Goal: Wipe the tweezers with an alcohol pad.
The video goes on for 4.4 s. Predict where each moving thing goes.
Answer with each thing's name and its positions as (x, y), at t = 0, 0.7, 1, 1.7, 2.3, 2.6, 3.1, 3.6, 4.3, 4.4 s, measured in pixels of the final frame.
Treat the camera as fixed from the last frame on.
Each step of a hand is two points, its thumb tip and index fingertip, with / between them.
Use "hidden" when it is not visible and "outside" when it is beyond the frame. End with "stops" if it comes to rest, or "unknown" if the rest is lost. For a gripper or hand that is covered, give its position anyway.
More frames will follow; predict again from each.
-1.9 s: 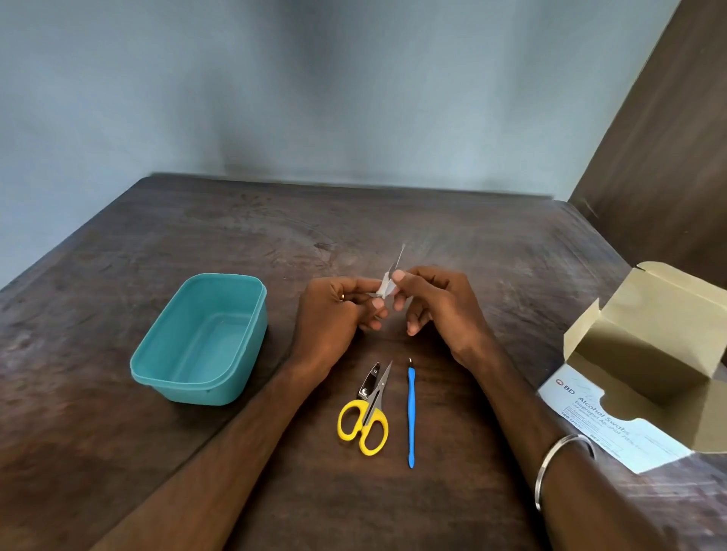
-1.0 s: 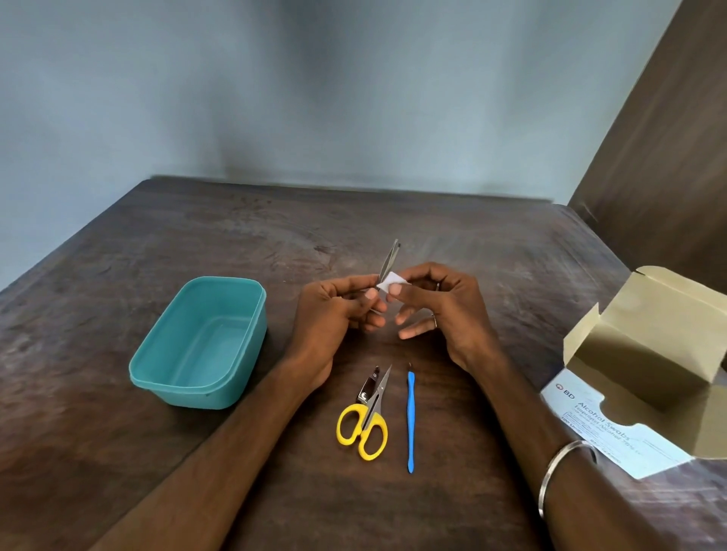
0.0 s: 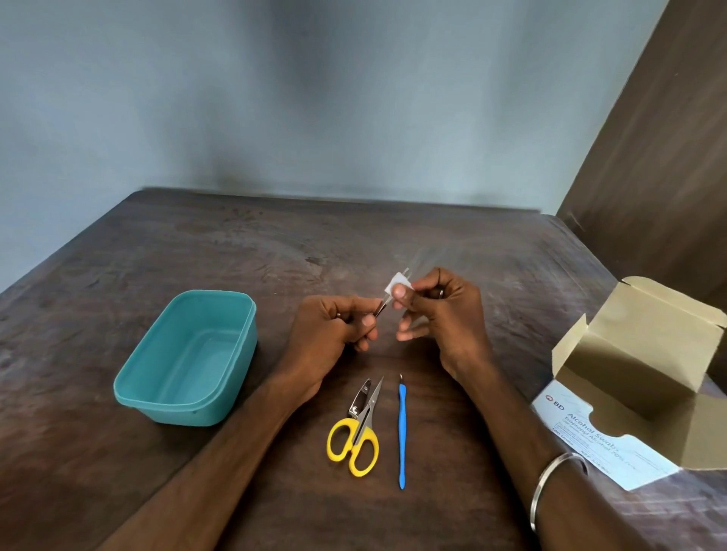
metal tweezers: (391, 295) (391, 298) (396, 295) (385, 302) (382, 301) (384, 305) (380, 303) (367, 310) (360, 302) (358, 303)
white alcohol pad: (398, 284) (406, 280) (413, 275) (399, 279) (391, 290) (400, 283) (387, 298) (370, 322) (371, 311) (365, 312)
left hand: (369, 321)/(381, 306) (363, 322)/(379, 307) (374, 317)/(384, 305) (377, 311)/(389, 292) (368, 313)/(382, 295) (370, 314)/(388, 298) (367, 314)/(385, 295) (366, 301)/(368, 289) (356, 292)/(352, 275) (357, 292)/(351, 278)
right hand: (394, 289)/(406, 294) (403, 284)/(412, 287) (410, 278)/(408, 277) (401, 281)/(405, 282) (390, 290)/(399, 294) (398, 282)/(406, 290) (383, 299)/(393, 296) (365, 325)/(373, 298) (373, 304)/(367, 301) (371, 306)/(363, 304)

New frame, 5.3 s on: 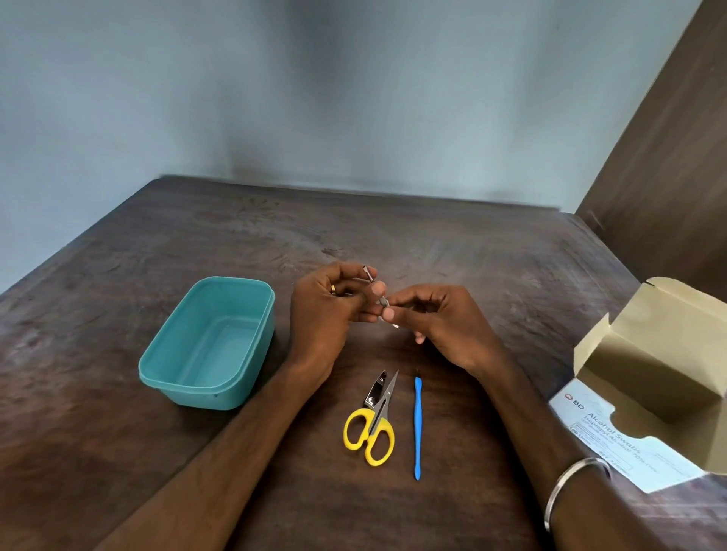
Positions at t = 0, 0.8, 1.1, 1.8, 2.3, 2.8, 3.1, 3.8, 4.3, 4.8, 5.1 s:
metal tweezers: (381, 298) (375, 290) (368, 283) (362, 281) (367, 286) (374, 287) (375, 285) (360, 255) (365, 278) (361, 282) (359, 281)
white alcohol pad: (385, 310) (384, 313) (384, 308) (381, 309) (384, 315) (389, 317) (393, 318) (383, 292) (391, 293) (396, 297) (397, 299)
left hand: (379, 286)/(373, 273) (372, 283)/(366, 270) (365, 272)/(356, 262) (365, 268)/(350, 268) (372, 277)/(345, 261) (375, 278)/(356, 266) (375, 278)/(360, 265) (359, 243)/(339, 226) (360, 261)/(343, 242) (347, 274)/(347, 254) (345, 276)/(349, 249)
right hand: (385, 310)/(382, 306) (384, 306)/(381, 307) (385, 303)/(382, 303) (384, 301)/(378, 298) (383, 307)/(380, 310) (391, 307)/(389, 321) (395, 310)/(394, 323) (398, 292)/(391, 298) (400, 290)/(400, 294) (401, 296)/(410, 301) (394, 305)/(391, 280)

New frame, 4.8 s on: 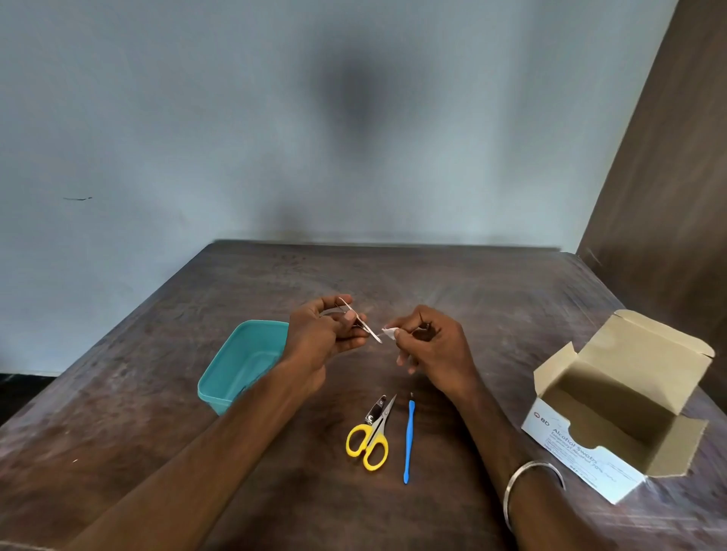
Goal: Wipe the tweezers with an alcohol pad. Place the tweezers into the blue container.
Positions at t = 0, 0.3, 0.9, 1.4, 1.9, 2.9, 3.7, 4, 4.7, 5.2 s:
metal tweezers: (361, 322) (360, 320) (364, 331) (369, 337) (366, 337) (368, 328) (342, 310) (307, 304) (261, 376) (266, 374)
white alcohol pad: (391, 333) (390, 334) hidden hidden (406, 323) (389, 336) (391, 331) (395, 328) (398, 332) (398, 334)
left hand: (349, 315)/(350, 300) (347, 317)/(352, 296) (351, 325)/(356, 305) (356, 332)/(363, 314) (352, 331)/(363, 306) (364, 318)/(361, 299) (338, 298)/(326, 272) (309, 295)/(297, 276) (267, 360)/(271, 346) (267, 360)/(276, 354)
right hand: (395, 332)/(402, 336) (388, 340)/(385, 319) (384, 344)/(376, 335) (381, 340)/(375, 344) (401, 329)/(395, 313) (388, 339)/(382, 328) (394, 331)/(389, 322) (396, 331)/(397, 322) (396, 333)/(397, 326) (396, 334)/(392, 322)

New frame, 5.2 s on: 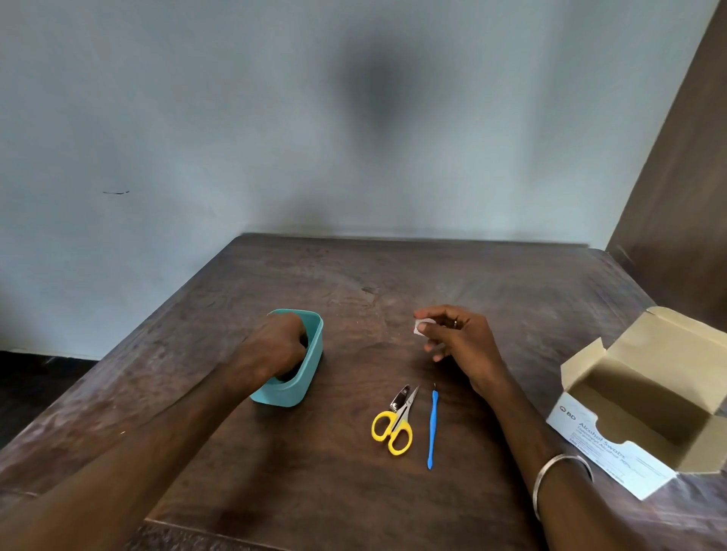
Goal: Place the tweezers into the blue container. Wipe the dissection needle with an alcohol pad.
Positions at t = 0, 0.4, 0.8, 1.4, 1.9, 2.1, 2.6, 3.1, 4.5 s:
white alcohol pad: (423, 326) (420, 330) (422, 330) (420, 329) (434, 317) (444, 309) (442, 308) (430, 310) (433, 306)
blue dissection needle: (433, 426) (433, 426) (433, 426) (433, 426) (438, 375) (431, 326) (424, 312) (422, 314) (423, 320)
left hand: (295, 347)/(303, 342) (322, 304)/(320, 297) (402, 393)/(379, 393) (451, 403)/(418, 400) (442, 372)/(426, 374) (432, 330)/(435, 331) (419, 311)/(421, 326) (417, 313)/(421, 320) (420, 323)/(424, 314)
right hand: (420, 325)/(417, 314) (416, 328)/(416, 311) (421, 326)/(423, 324) (418, 325)/(420, 319) (433, 312)/(435, 304) (447, 304)/(447, 302) (445, 304)/(443, 302) (445, 322)/(432, 310) (438, 304)/(432, 301)

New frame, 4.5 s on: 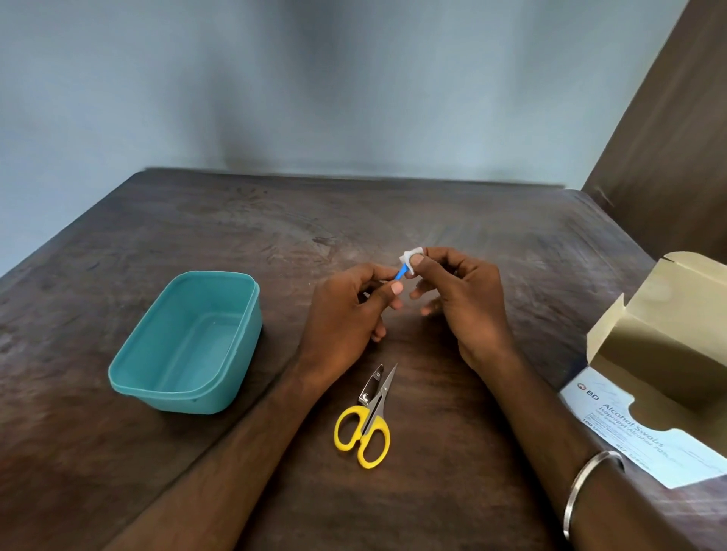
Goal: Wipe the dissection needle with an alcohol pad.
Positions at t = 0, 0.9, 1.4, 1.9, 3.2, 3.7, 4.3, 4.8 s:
white alcohol pad: (411, 259) (403, 271) (407, 264) (387, 275) (370, 294) (375, 300) stops
blue dissection needle: (398, 278) (396, 279) (396, 280) (392, 271) (374, 286) (362, 275) (356, 272) (356, 262)
left hand: (395, 283)/(399, 270) (396, 279)/(392, 274) (382, 284)/(399, 300) (379, 281)/(390, 303) (371, 253)/(371, 255) (344, 242)/(347, 239) (344, 261)/(351, 249) (348, 255)/(354, 240)
right hand: (418, 256)/(410, 252) (403, 261)/(394, 267) (409, 254)/(396, 261) (390, 267)/(379, 280) (369, 290)/(364, 284) (369, 300)/(367, 299) (367, 296)/(366, 298) (374, 288)/(374, 300)

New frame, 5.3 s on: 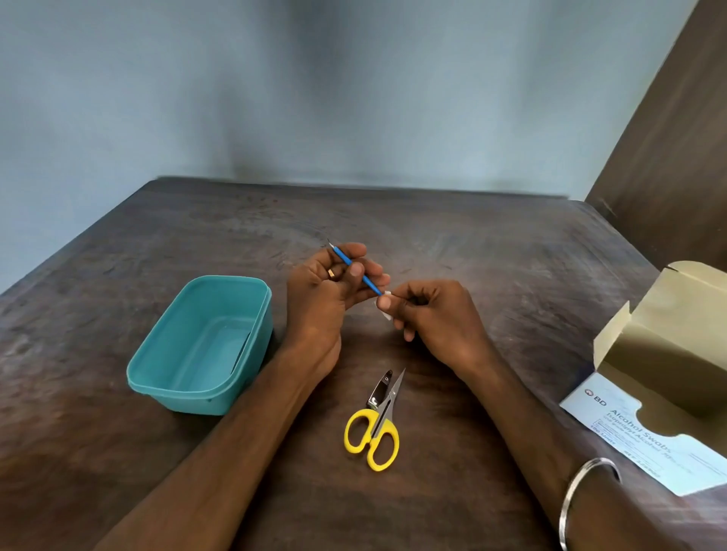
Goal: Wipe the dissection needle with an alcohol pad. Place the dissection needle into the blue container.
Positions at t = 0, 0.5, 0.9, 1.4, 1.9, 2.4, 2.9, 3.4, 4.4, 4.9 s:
white alcohol pad: (386, 304) (387, 309) (403, 280) (418, 263) (415, 264) (426, 269) (428, 266) (435, 279) (401, 306) (398, 302)
blue dissection needle: (360, 274) (365, 273) (357, 271) (390, 290) (399, 285) (412, 293) (402, 291) (386, 285) hidden hidden
left hand: (359, 268)/(363, 254) (359, 267)/(363, 256) (353, 264)/(359, 240) (390, 286)/(400, 261) (395, 291)/(402, 267) (407, 299)/(409, 277) (396, 293)/(399, 275) (389, 285)/(389, 269) (231, 327)/(243, 321) (251, 274)/(253, 263)
right hand: (380, 297)/(383, 311) (381, 301)/(386, 314) (403, 282)/(399, 275) (420, 265)/(417, 259) (419, 268)/(414, 261) (427, 265)/(422, 266) (429, 262)/(425, 261) (431, 272)/(438, 278) (400, 299)/(405, 291) (397, 298)/(402, 285)

